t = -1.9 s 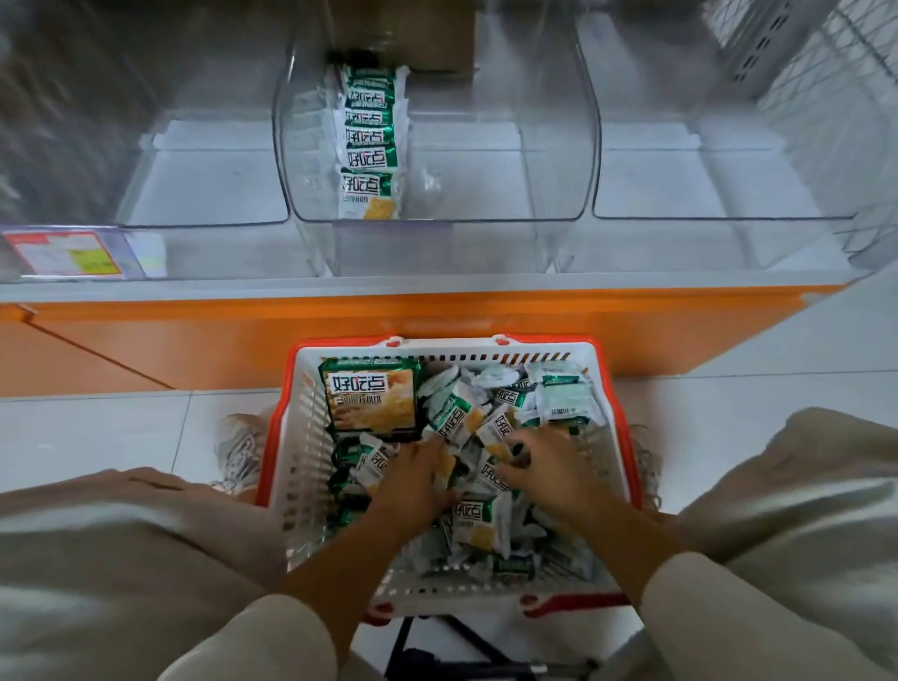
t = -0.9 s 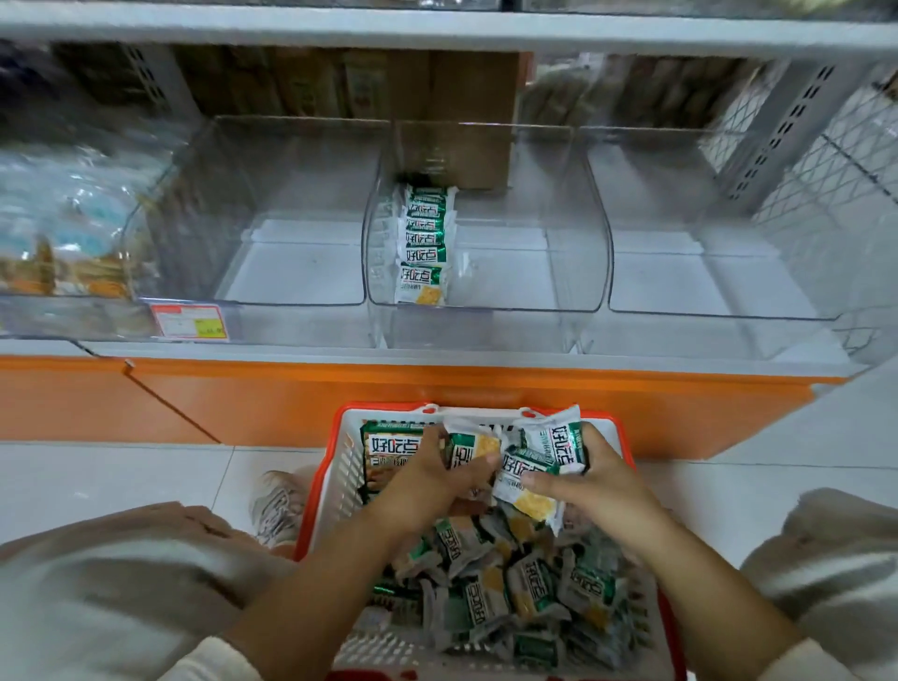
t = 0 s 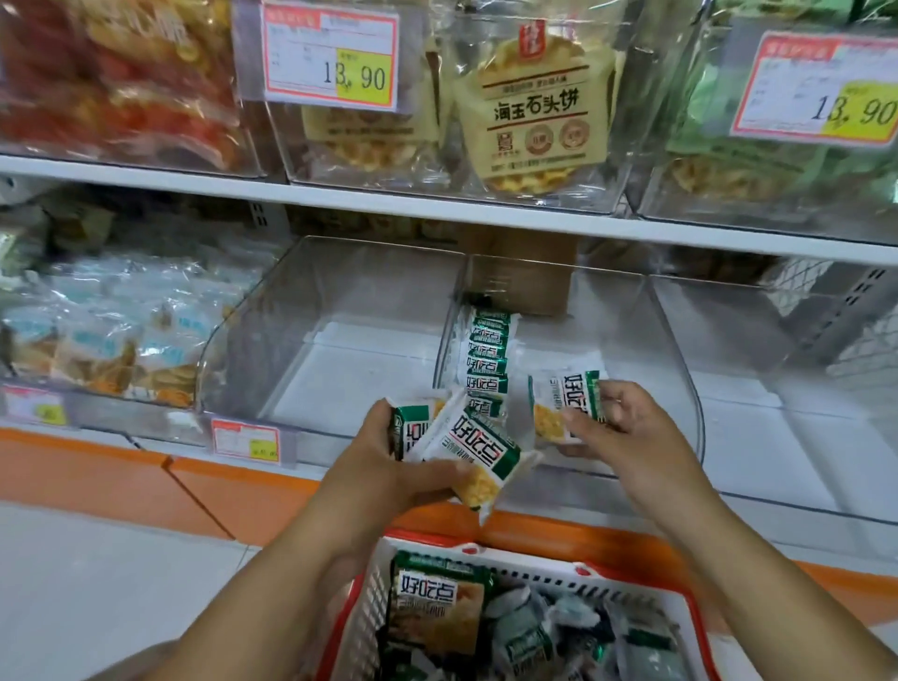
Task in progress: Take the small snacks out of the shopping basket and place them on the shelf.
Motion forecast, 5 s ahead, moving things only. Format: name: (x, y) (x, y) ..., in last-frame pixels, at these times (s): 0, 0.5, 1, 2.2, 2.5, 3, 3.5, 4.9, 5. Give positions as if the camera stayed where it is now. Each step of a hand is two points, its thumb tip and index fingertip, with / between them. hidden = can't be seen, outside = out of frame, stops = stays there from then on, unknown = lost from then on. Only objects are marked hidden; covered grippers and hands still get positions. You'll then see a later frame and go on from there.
small green-white cracker packet: (565, 403) (477, 427) hidden (479, 421) stops
small green-white cracker packet: (474, 452) (373, 416) (432, 424) (480, 456) stops
small green-white cracker packet: (417, 427) (308, 399) (371, 405) (424, 408) (483, 408) (544, 340) (545, 342) (536, 332) (536, 332)
left hand: (468, 481)/(439, 431) (362, 431)/(344, 384) (428, 436)/(401, 400) (424, 411)/(423, 389) (469, 411)/(471, 389) (455, 382)/(431, 324) (439, 403)/(441, 355) (544, 670)/(525, 611) (536, 667)/(521, 615)
right hand: (558, 413)/(570, 395) (476, 427)/(489, 402) (448, 407)/(432, 393) (492, 393)/(488, 384) (492, 418)/(488, 399) (542, 351)/(551, 329) (543, 347)/(559, 341) outside outside/(635, 679)

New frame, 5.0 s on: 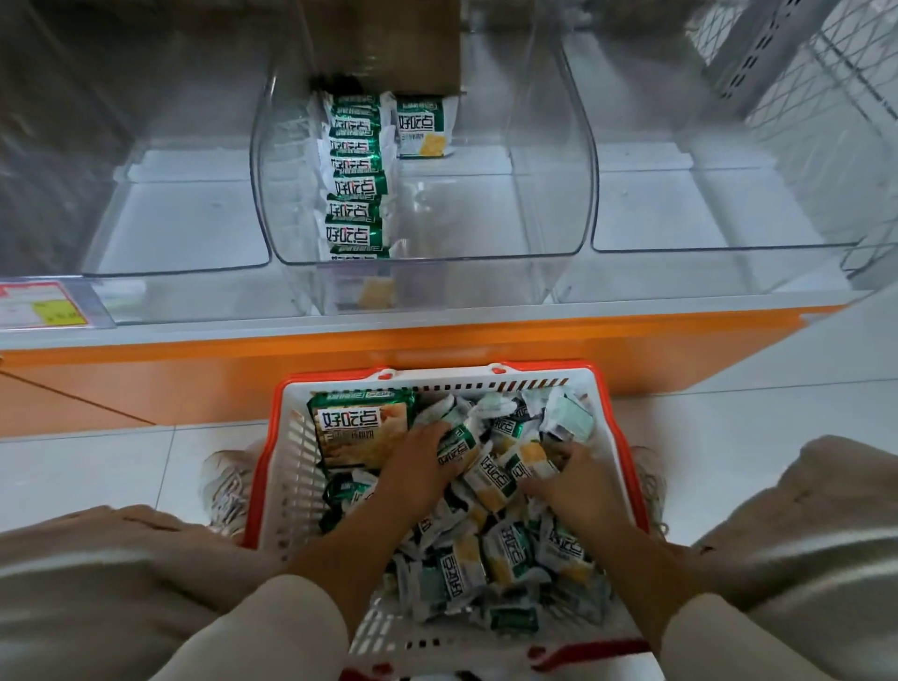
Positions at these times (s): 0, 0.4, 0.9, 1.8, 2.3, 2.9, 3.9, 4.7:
small green-white cracker packet: hidden hidden (524, 391) (440, 126) (425, 146) (420, 127) stops
small green-white cracker packet: (529, 463) (482, 482) (489, 383) (200, 80) (224, 105) (323, 146) (423, 154) (419, 150)
small green-white cracker packet: (455, 442) (443, 464) (427, 345) (119, 40) (159, 65) (239, 97) (201, 110) (230, 117)
left hand: (463, 457)/(448, 421) (448, 474)/(430, 456) (434, 354)/(431, 337) (163, 68)/(142, 22) (194, 94)/(190, 55) (271, 94)/(269, 74) (209, 119)/(186, 87) (229, 112)/(211, 85)
right hand: (521, 481)/(548, 445) (461, 516)/(491, 458) (491, 408)/(513, 334) (437, 127)/(460, 114) (419, 132)/(477, 100) (334, 169)/(346, 149) (421, 181)/(440, 137) (402, 106)/(435, 83)

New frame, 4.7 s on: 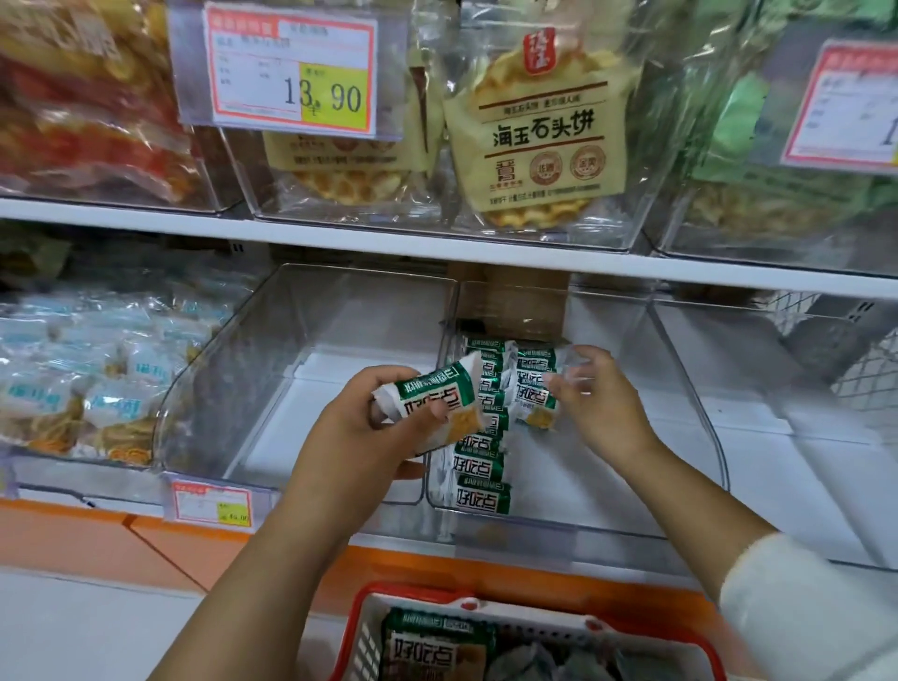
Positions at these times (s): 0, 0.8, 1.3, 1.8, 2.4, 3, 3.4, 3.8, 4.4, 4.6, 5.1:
small green-white cracker packet: (435, 402) (542, 424) (533, 410) stops
small green-white cracker packet: hidden hidden hidden hidden hidden outside outside (697, 676) (604, 595) (570, 566) (592, 564)
small green-white cracker packet: hidden hidden hidden hidden outside outside (643, 680) (572, 581) (523, 547) (488, 545) (490, 556)
small green-white cracker packet: hidden hidden hidden outside outside outside (542, 653) (511, 548) (514, 495) (488, 488) (488, 498)
left hand: (436, 400)/(427, 379) (443, 454)/(428, 386) (438, 481)/(432, 420) outside outside outside (563, 677)/(527, 630) (600, 606)/(513, 508) (575, 580)/(531, 509) (543, 561)/(517, 509) (542, 569)/(510, 505)
right hand: (539, 374)/(563, 354) (544, 424)/(559, 407) (590, 416)/(595, 380) outside outside outside outside (662, 580)/(650, 559) (599, 524)/(574, 525) (600, 591)/(597, 529) (571, 628)/(589, 534)

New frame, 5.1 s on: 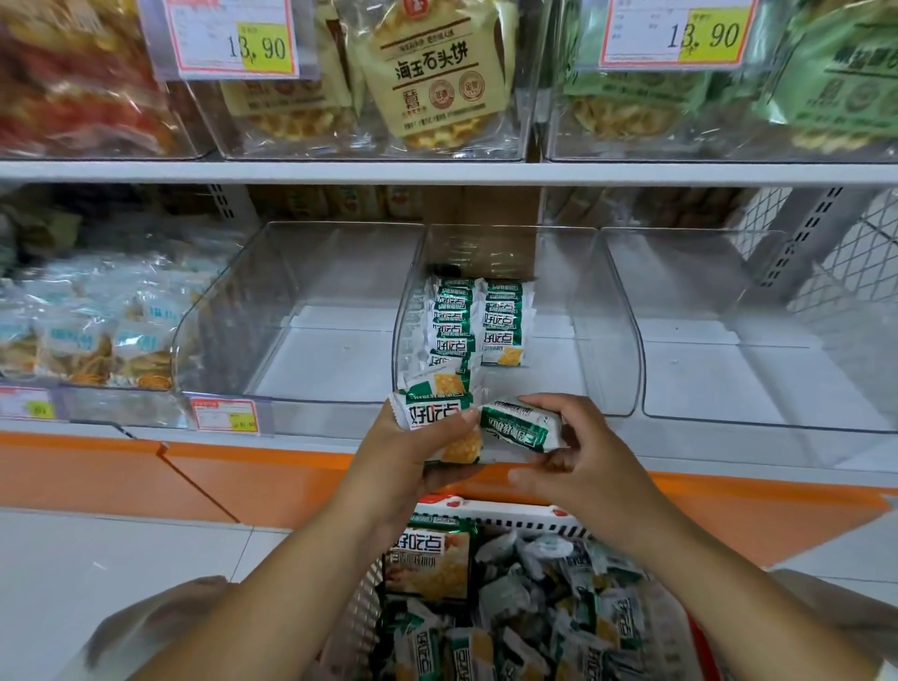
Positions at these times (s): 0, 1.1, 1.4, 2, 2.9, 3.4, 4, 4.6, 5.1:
small green-white cracker packet: (521, 424) (508, 353) stops
small green-white cracker packet: (441, 424) (360, 374) (358, 378) (448, 387) (502, 375) stops
small green-white cracker packet: (438, 382) (347, 339) (347, 343) (421, 351) (388, 361) (455, 374) (507, 396) stops
left hand: (475, 423)/(461, 392) (380, 365)/(373, 344) (375, 366)/(372, 346) (445, 369)/(446, 356) (387, 367)/(392, 353) (456, 377)/(450, 357) (403, 382)/(394, 337) (438, 484)/(447, 446) (481, 671)/(473, 606)
right hand: (502, 467)/(514, 398) (509, 359)/(524, 339) (500, 358)/(523, 340) (455, 390)/(452, 367) (504, 377)/(527, 352) (460, 376)/(457, 356) (509, 400)/(525, 370) (534, 457)/(532, 441) (567, 656)/(582, 623)

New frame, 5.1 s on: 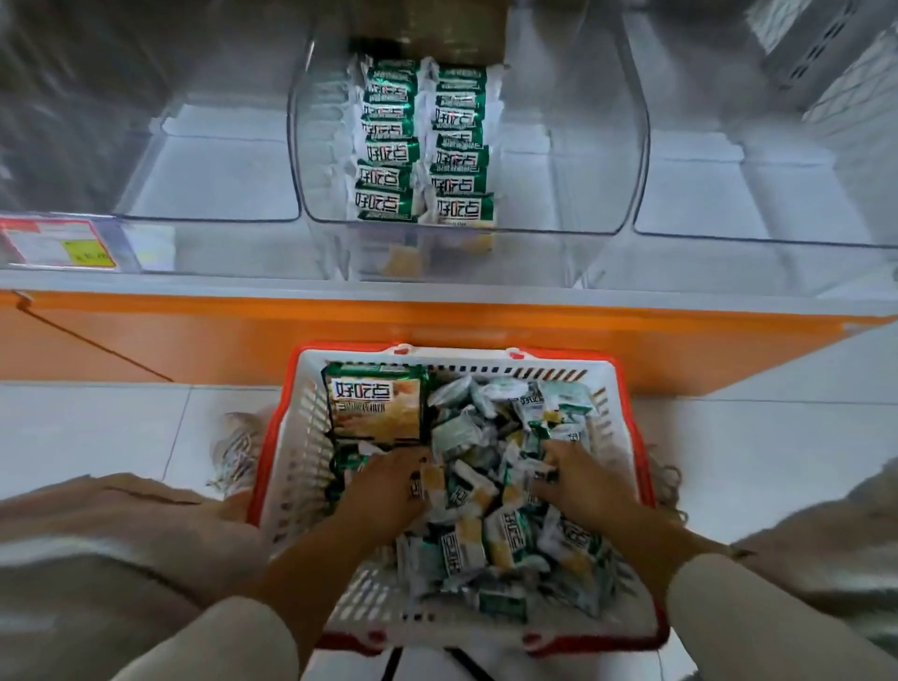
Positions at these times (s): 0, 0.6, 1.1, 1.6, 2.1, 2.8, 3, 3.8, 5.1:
small green-white cracker packet: (530, 475) (515, 422) (532, 130) (475, 247) (451, 245) (461, 249) stops
small green-white cracker packet: (428, 486) (438, 431) (337, 161) (271, 143) (315, 145) (432, 180) (506, 73) (525, 89) (524, 101)
left hand: (433, 499)/(425, 447) (454, 451)/(432, 411) (334, 185)/(307, 118) (256, 143)/(252, 105) (282, 140)/(283, 106) (389, 147)/(382, 106) (322, 91)/(287, 7) (316, 135)/(291, 49) (461, 561)/(464, 501)
right hand: (515, 483)/(531, 454) (506, 425)/(527, 388) (515, 148)/(541, 77) (470, 240)/(483, 182) (441, 231)/(466, 191) (422, 162)/(430, 113) (507, 77)/(498, 16) (527, 68)/(509, 49) (552, 550)/(543, 460)

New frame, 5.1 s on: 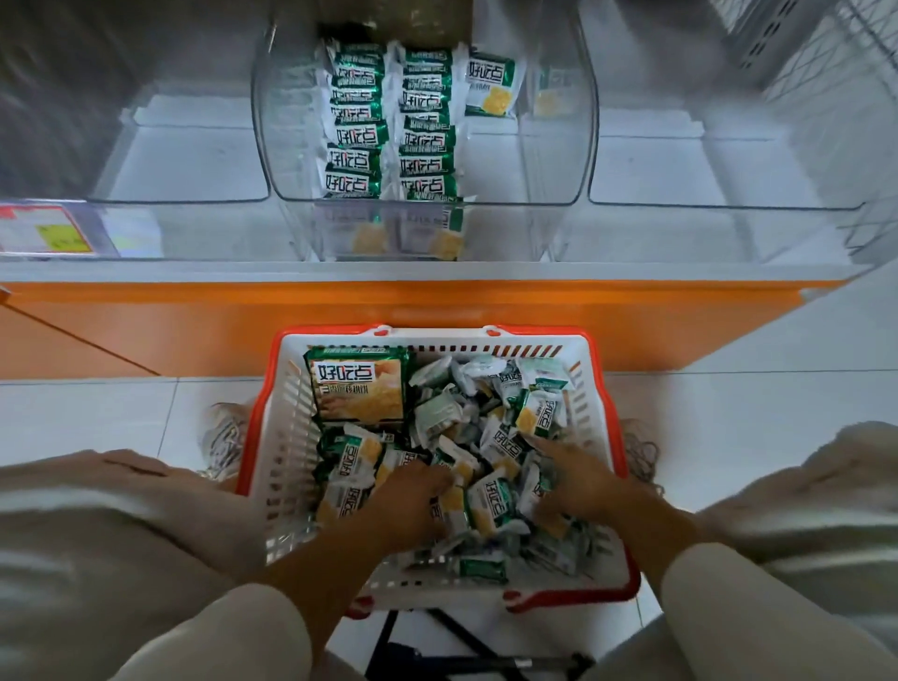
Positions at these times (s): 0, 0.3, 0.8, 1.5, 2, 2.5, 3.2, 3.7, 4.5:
small green-white cracker packet: (536, 487) (537, 482) (537, 382) (483, 187) (491, 56) (486, 87) (480, 73) stops
small green-white cracker packet: hidden hidden (454, 382) (416, 166) (243, 4) (265, 34) (464, 135) (476, 126) (528, 12)
small green-white cracker packet: hidden hidden (434, 354) (376, 131) outside (205, 7) (404, 113) (386, 125) (355, 126)
left hand: (446, 529)/(449, 474) (454, 532)/(431, 516) (450, 371)/(440, 366) (426, 176)/(409, 152) (269, 30)/outside (272, 62)/outside (435, 86)/(433, 99) (411, 106)/(422, 123) (358, 123)/(358, 123)
right hand: (532, 514)/(523, 432) (525, 510)/(540, 441) (509, 375)/(534, 335) (448, 180)/(447, 153) (493, 52)/(482, 25) (490, 77)/(482, 36) (418, 192)/(478, 104) (473, 124)/(467, 96) (510, 37)/outside

